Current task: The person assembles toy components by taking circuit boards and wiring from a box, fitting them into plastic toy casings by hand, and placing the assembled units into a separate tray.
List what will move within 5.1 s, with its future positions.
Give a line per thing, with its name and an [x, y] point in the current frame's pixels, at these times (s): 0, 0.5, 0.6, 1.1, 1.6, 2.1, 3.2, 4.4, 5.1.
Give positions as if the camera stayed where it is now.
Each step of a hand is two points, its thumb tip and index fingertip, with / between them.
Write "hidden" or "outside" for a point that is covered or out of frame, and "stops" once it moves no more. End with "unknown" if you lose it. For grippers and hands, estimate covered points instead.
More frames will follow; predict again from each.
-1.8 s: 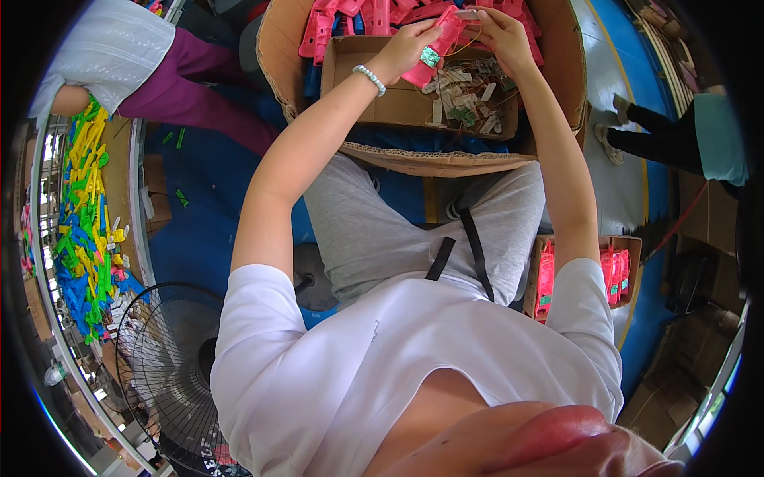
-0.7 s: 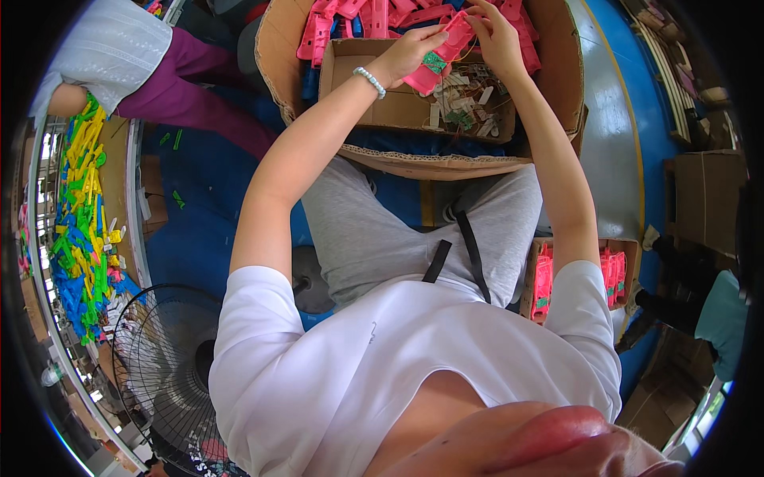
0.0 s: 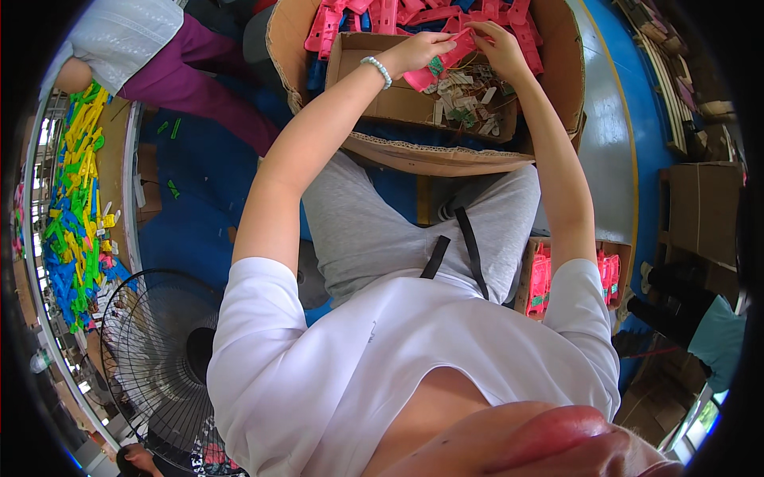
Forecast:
pink toy casing with circuit board: [441, 58] [438, 63] [438, 65] [442, 62] [440, 65] [446, 64] [441, 55] [441, 58] [453, 37]
left hand: [456, 44]/[460, 44] [454, 49]/[457, 49] [455, 51]/[457, 49] [458, 49]/[461, 45] [455, 50]/[459, 49] [458, 47]/[455, 41] [454, 38]/[453, 47] [457, 44]/[453, 50] [461, 54]/[447, 36]

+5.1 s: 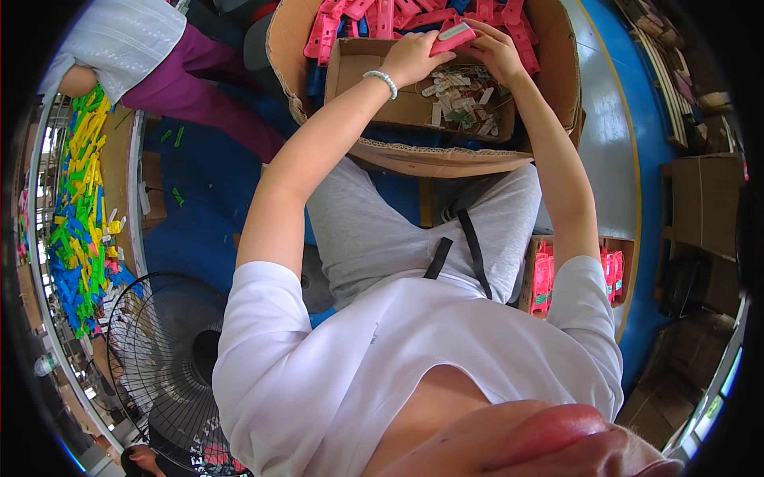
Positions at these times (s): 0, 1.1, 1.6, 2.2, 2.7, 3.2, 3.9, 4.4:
pink toy casing with circuit board: [449, 41] [450, 46] [488, 55] [610, 294] [603, 273] [578, 276] stops
left hand: [457, 56]/[443, 39] [431, 46]/[429, 43] [489, 36]/[498, 5] [479, 169]/[509, 147] [478, 160]/[503, 138] [479, 157]/[497, 139] [466, 139]/[479, 117] [430, 78]/[443, 66]
right hand: [475, 34]/[462, 20] [450, 49]/[452, 39] [490, 18]/[493, 7] [612, 291]/[620, 286] [603, 279]/[616, 278] [571, 297]/[577, 274] [577, 291]/[589, 285] [575, 296]/[587, 288]

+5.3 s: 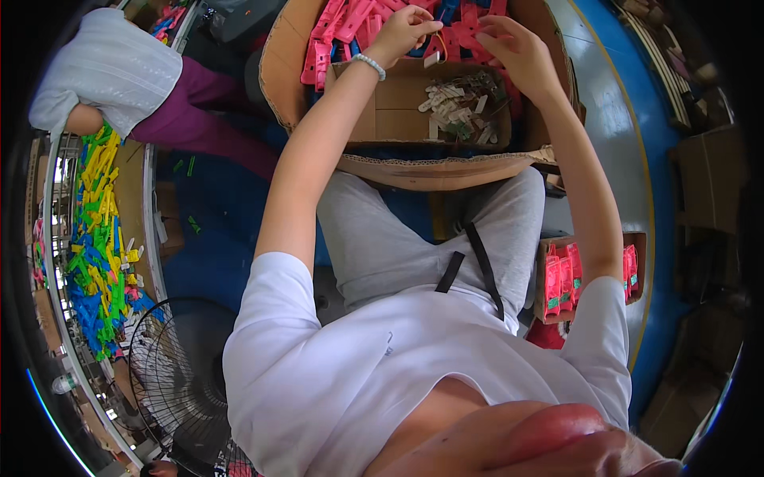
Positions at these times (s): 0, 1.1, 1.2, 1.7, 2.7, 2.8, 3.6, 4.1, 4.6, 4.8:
pink plastic toy casing: hidden hidden hidden hidden hidden hidden [453, 24] [422, 16] [436, 47] [421, 28]
green circuit board with wires: [427, 35] [430, 42] [428, 42] [424, 49] [477, 31] [475, 31] [452, 24] [436, 36] [459, 44] [478, 13]
left hand: [437, 35]/[433, 31] [424, 44]/[427, 42] [421, 44]/[424, 42] [421, 44]/[427, 47] [463, 21]/[457, 18] [462, 20]/[455, 15] [449, 33]/[450, 22] [428, 36]/[427, 15] [407, 33]/[410, 32] [404, 31]/[407, 24]
right hand: [489, 42]/[487, 30] [438, 35]/[440, 27] [437, 32]/[445, 18] [429, 53]/[427, 39] [490, 33]/[488, 35] [487, 32]/[485, 33] [465, 22]/[458, 22] [450, 27]/[442, 30] [460, 39]/[454, 40] [486, 13]/[483, 12]

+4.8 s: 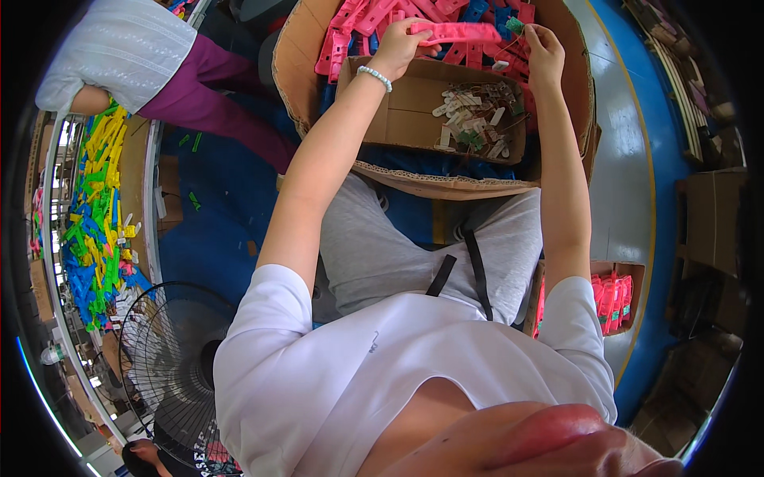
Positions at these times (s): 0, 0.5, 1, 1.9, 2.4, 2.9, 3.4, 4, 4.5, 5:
pink plastic toy casing: [454, 32] [452, 21] [455, 33] [457, 46] [453, 52] [451, 50] [454, 49] stops
green circuit board with wires: [514, 25] [469, 29] [452, 41] [457, 39] [455, 44] [453, 42] [456, 44] [457, 45] [456, 51] hidden
left hand: [436, 33]/[440, 26] [450, 38]/[447, 9] [447, 14]/[452, 3] [457, 22]/[462, 12] [456, 30]/[462, 20] [455, 29]/[462, 19] [457, 29]/[463, 18] [456, 30]/[462, 20] [457, 32]/[464, 24] [463, 35]/[470, 25]
right hand: [523, 27]/[519, 25] [481, 28]/[474, 26] [467, 36]/[464, 34] [471, 35]/[468, 35] [465, 38]/[464, 38] [468, 35]/[467, 37] [470, 35]/[466, 38] [471, 38]/[465, 36] [468, 42]/[464, 44] [466, 42]/[464, 41]

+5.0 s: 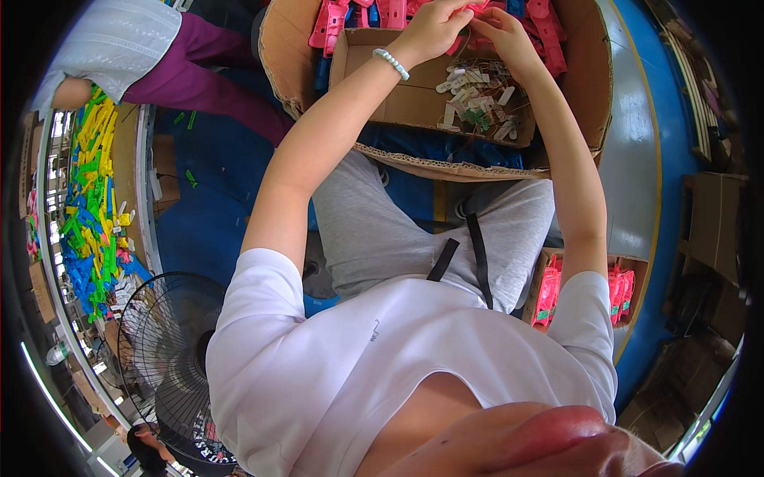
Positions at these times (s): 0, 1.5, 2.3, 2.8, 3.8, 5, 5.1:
pink plastic toy casing: [466, 23] [452, 12] [443, 18] [437, 23] [459, 9] [439, 2] [441, 1]
green circuit board with wires: hidden hidden hidden hidden [488, 15] outside outside
left hand: [471, 7]/outside outside outside outside [477, 11]/[476, 4] outside outside
right hand: [474, 15]/[471, 14] [472, 20]/[466, 12] [469, 76]/[466, 65] [458, 70]/[456, 56] [505, 19]/[496, 14] outside outside

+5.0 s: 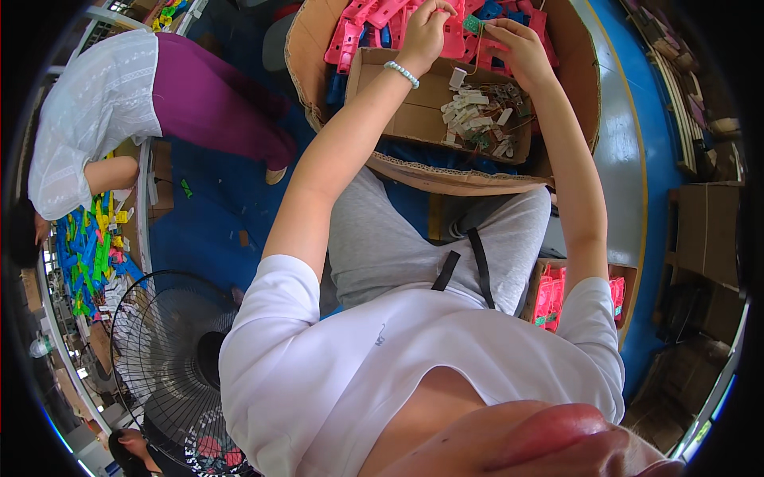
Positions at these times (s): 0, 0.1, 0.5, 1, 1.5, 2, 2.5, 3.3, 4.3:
pink plastic toy casing: [452, 29] [454, 28] [469, 30] [475, 35] [472, 34] [475, 35] [475, 36] [477, 42] [485, 50]
green circuit board with wires: [473, 24] [467, 23] [470, 36] [473, 39] [472, 37] [474, 37] [474, 37] [476, 38] [484, 50]
left hand: [448, 12]/[454, 13] [446, 11]/[450, 8] [463, 14]/[468, 6] [469, 20]/[477, 14] [465, 26]/[474, 16] [466, 20]/[475, 11] [470, 19]/[474, 10] [472, 18]/[479, 13] [482, 27]/[489, 21]

